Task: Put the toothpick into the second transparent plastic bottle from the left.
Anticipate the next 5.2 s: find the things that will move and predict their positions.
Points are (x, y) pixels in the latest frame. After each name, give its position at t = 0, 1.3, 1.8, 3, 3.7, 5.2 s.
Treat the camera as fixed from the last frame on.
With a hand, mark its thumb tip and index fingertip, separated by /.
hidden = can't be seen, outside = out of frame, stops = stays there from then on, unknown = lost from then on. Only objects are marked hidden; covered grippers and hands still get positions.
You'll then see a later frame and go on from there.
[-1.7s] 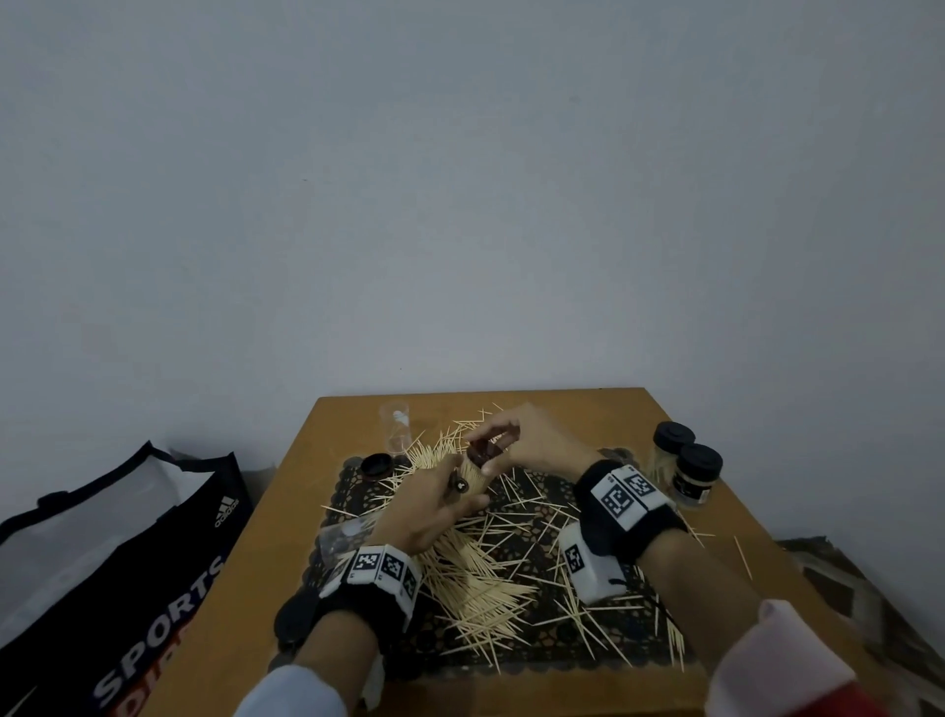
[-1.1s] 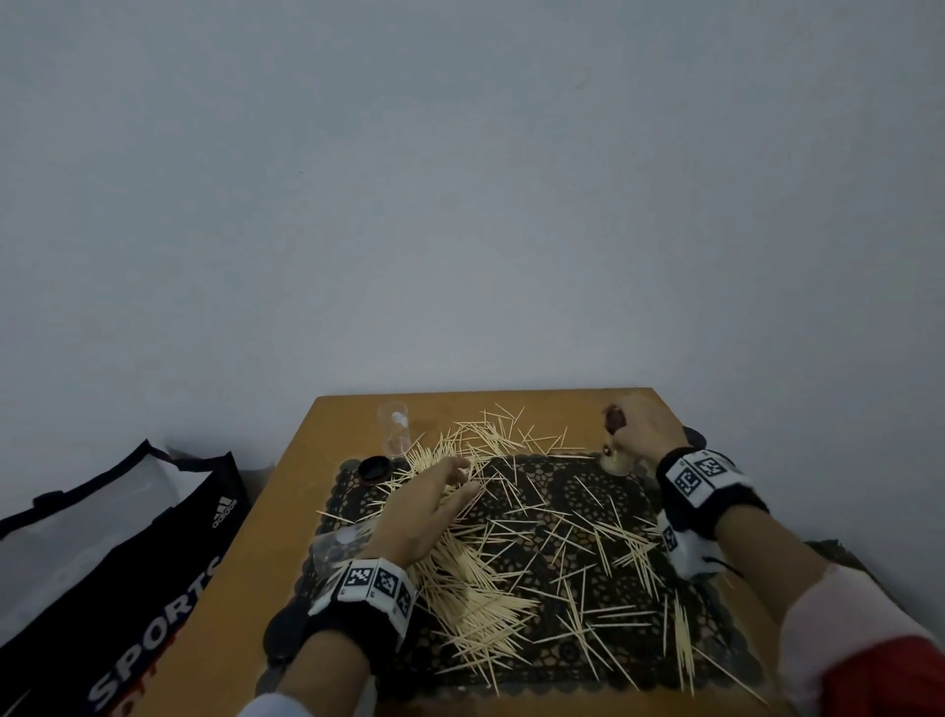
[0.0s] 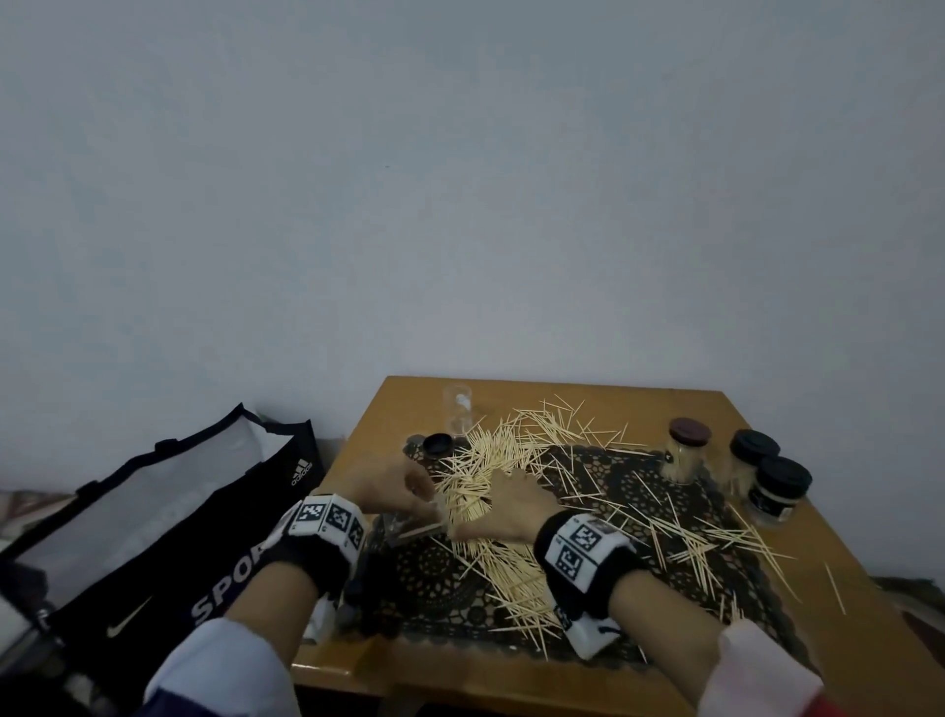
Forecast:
open transparent plastic bottle: (412, 522) (452, 437) (452, 439) (458, 456) (469, 460) (475, 464)
left hand: (439, 513)/(432, 500) (476, 438)/(459, 430) (478, 440)/(459, 437) (473, 467)/(461, 451) (485, 478)/(480, 447) (500, 483)/(488, 450)
right hand: (450, 535)/(494, 472) (494, 506)/(493, 480) (508, 491)/(500, 468) (510, 457)/(508, 449) (514, 469)/(501, 458) (512, 456)/(501, 453)

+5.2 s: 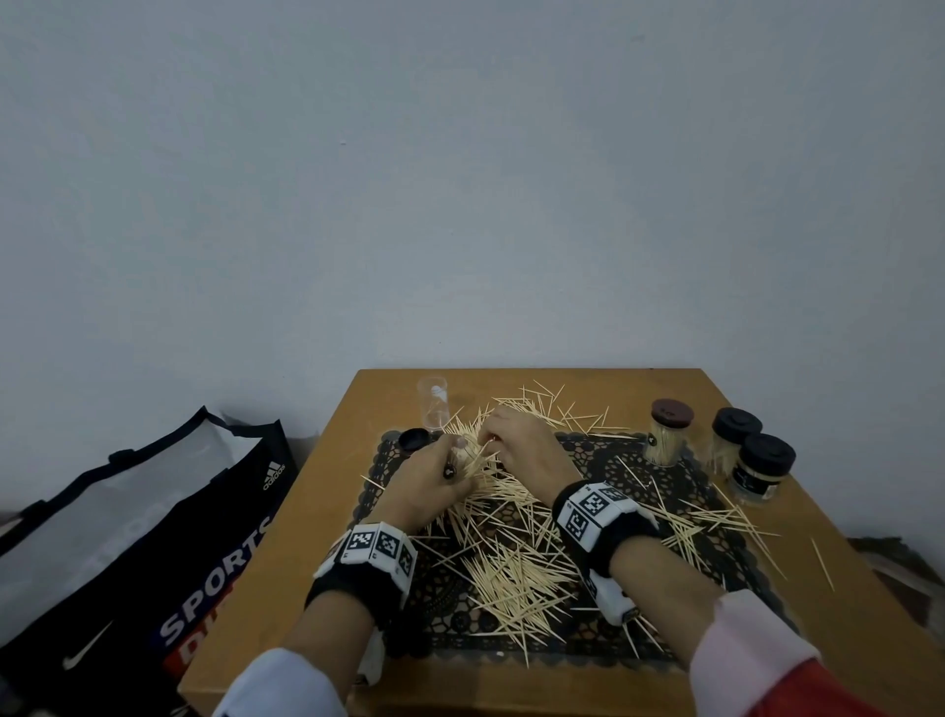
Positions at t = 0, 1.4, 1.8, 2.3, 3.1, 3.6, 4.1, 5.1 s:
open transparent plastic bottle: (453, 460) (455, 447) (431, 432) (426, 427) (428, 431) (430, 435) stops
bunch of toothpicks: hidden hidden hidden hidden hidden hidden (490, 444) (495, 403)
left hand: (481, 478)/(467, 444) (466, 465)/(455, 426) (445, 446)/(426, 423) (434, 439)/(407, 420) (440, 445)/(417, 433) (442, 448)/(420, 435) (443, 450)/(424, 439) (456, 452)/(433, 444)
right hand: (492, 449)/(480, 447) (462, 452)/(460, 412) (468, 489)/(509, 421) (436, 445)/(500, 424) (479, 463)/(490, 437) (488, 464)/(490, 439) (496, 447)/(502, 440) (492, 413)/(490, 414)

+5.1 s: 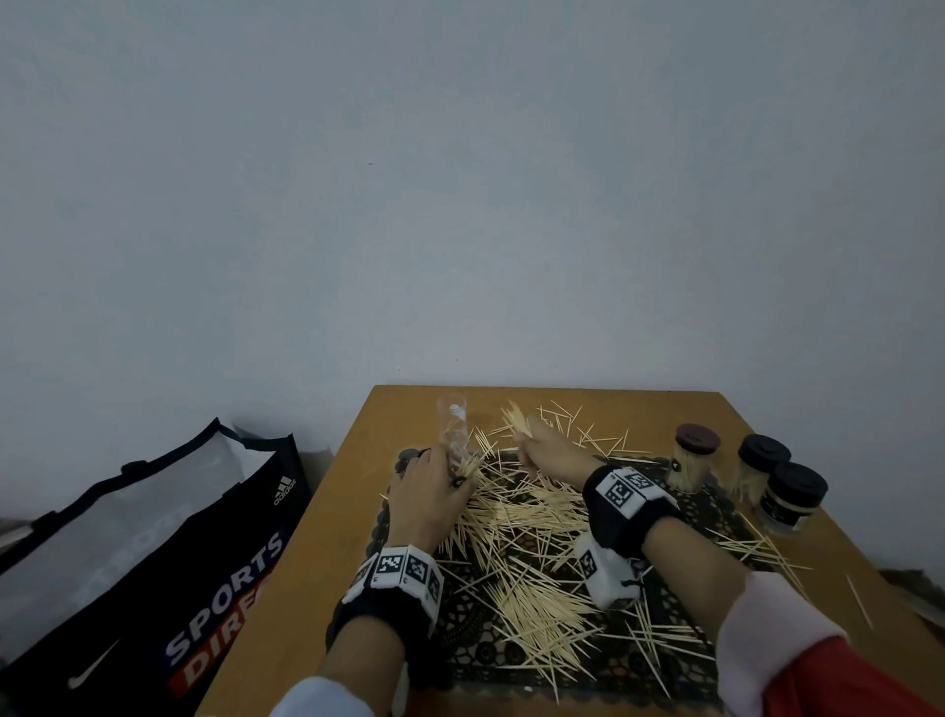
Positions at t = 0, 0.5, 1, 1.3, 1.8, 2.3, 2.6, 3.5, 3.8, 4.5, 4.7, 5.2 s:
open transparent plastic bottle: (458, 455) (475, 467) (480, 469) (476, 467) (476, 468) (477, 467) (474, 465) (478, 461) (476, 460) (478, 466) stops
bunch of toothpicks: (517, 424) (538, 420) (504, 424) (493, 448) (488, 464) (491, 461) (488, 458) (484, 459) (481, 460) (482, 468) stops
left hand: (477, 473)/(454, 464) (494, 482)/(473, 461) (508, 483)/(486, 465) (505, 478)/(481, 456) (507, 480)/(482, 456) (509, 478)/(484, 462) (503, 473)/(479, 444) (485, 493)/(472, 432) (485, 482)/(469, 441) (490, 484)/(471, 451) stops
right hand: (514, 434)/(511, 435) (528, 409)/(522, 416) (493, 409)/(465, 432) (486, 422)/(474, 436) (479, 430)/(460, 433) (491, 425)/(472, 427) (489, 419)/(480, 410) (495, 473)/(493, 447) (500, 475)/(503, 441) (535, 519)/(540, 482) (539, 510)/(544, 495) (543, 494)/(543, 485)

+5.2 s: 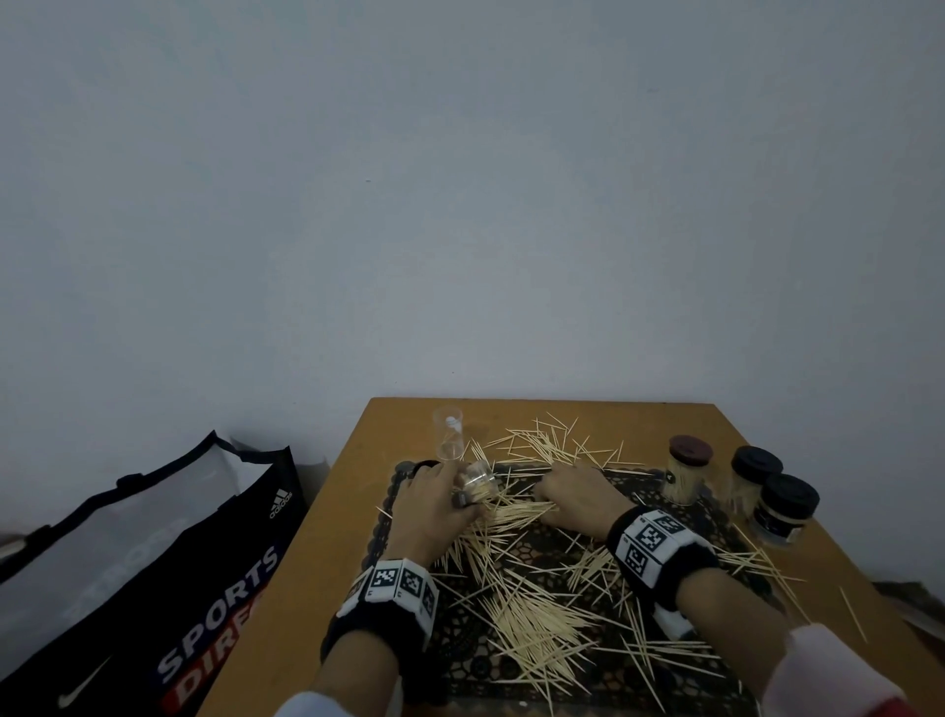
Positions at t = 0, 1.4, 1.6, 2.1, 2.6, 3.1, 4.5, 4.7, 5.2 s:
bunch of toothpicks: (529, 509) (542, 447) (543, 425) (523, 412) (507, 425) (508, 424) (496, 461) (488, 470) (483, 468)
left hand: (486, 503)/(467, 469) (494, 503)/(474, 469) (500, 506)/(480, 474) (503, 502)/(482, 472) (506, 490)/(483, 445) (504, 487)/(477, 469) (500, 492)/(474, 466) (499, 495)/(474, 464) (500, 494)/(472, 481)
right hand: (538, 506)/(539, 497) (540, 463)/(537, 463) (536, 427)/(523, 441) (513, 402)/(501, 408) (500, 416)/(485, 426) (506, 412)/(491, 421) (476, 450)/(474, 459) (494, 457)/(493, 455) (490, 454)/(488, 449)

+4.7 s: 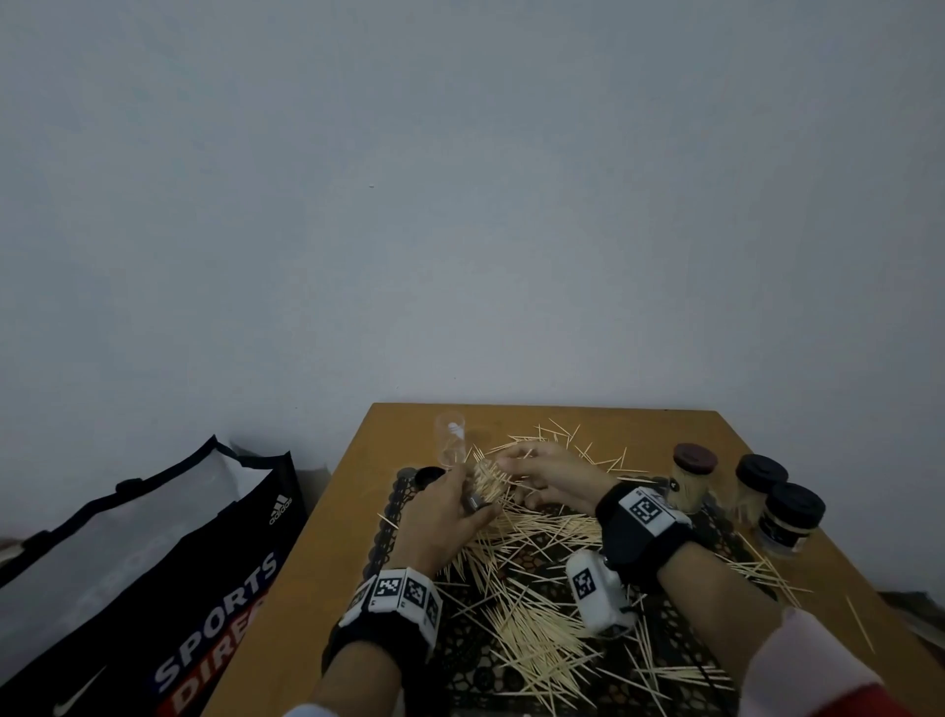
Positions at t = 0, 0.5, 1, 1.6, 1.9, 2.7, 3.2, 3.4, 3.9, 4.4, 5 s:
open transparent plastic bottle: (480, 488) (478, 487) (474, 484) (463, 477) (461, 479) (461, 479) (459, 481) (458, 481) (460, 482) (446, 480) (460, 487)
bunch of toothpicks: (492, 478) (487, 475) (483, 471) (469, 467) (467, 472) (467, 472) (465, 473) (464, 473) (466, 473) hidden hidden
bunch of toothpicks: hidden hidden hidden hidden hidden (489, 518) (487, 515) (485, 515) (489, 505) (485, 472) (482, 482)
left hand: (502, 503)/(477, 471) (503, 502)/(475, 488) (503, 495)/(473, 479) (485, 483)/(455, 473) (482, 487)/(454, 474) (483, 487)/(451, 475) (479, 490)/(452, 478) (479, 489)/(452, 477) (482, 489)/(453, 475) (438, 496)/(433, 475) (471, 504)/(460, 469)
right hand: (497, 464)/(496, 462) (493, 461)/(491, 456) (492, 445)/(482, 440) (497, 468)/(486, 443) (504, 476)/(479, 458) (495, 540)/(508, 504) (482, 527)/(500, 507) (485, 529)/(498, 510) (507, 500)/(499, 490) (524, 482)/(500, 454) (517, 487)/(487, 466)

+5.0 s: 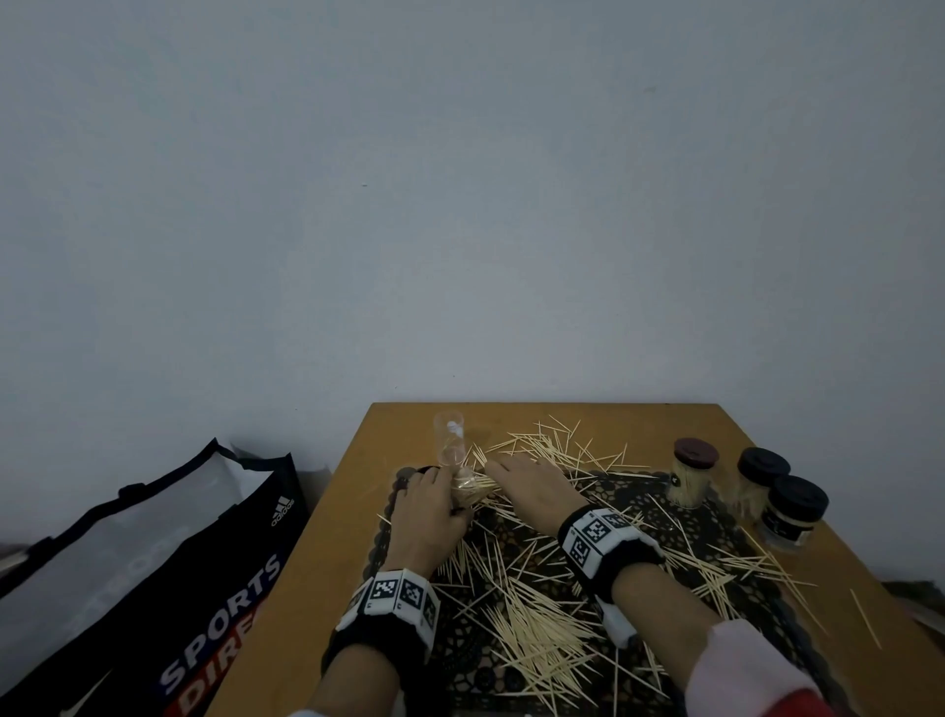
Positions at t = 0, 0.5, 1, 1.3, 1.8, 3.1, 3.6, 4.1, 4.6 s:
open transparent plastic bottle: (459, 486) (466, 490) (476, 494) (478, 494) (476, 492) (475, 496) (472, 493) (473, 493) (463, 484)
left hand: (470, 503)/(458, 468) (475, 506)/(465, 470) (487, 512)/(475, 469) (490, 514)/(480, 471) (492, 510)/(476, 474) (494, 510)/(474, 488) (492, 507)/(470, 474) (493, 509)/(474, 473) (482, 499)/(459, 477)
right hand: (516, 486)/(486, 464) (510, 487)/(478, 467) (510, 478)/(493, 450) (506, 479)/(491, 462) (515, 483)/(489, 455) (515, 483)/(481, 457) (515, 473)/(489, 456) (515, 477)/(478, 459) (493, 473)/(471, 450)

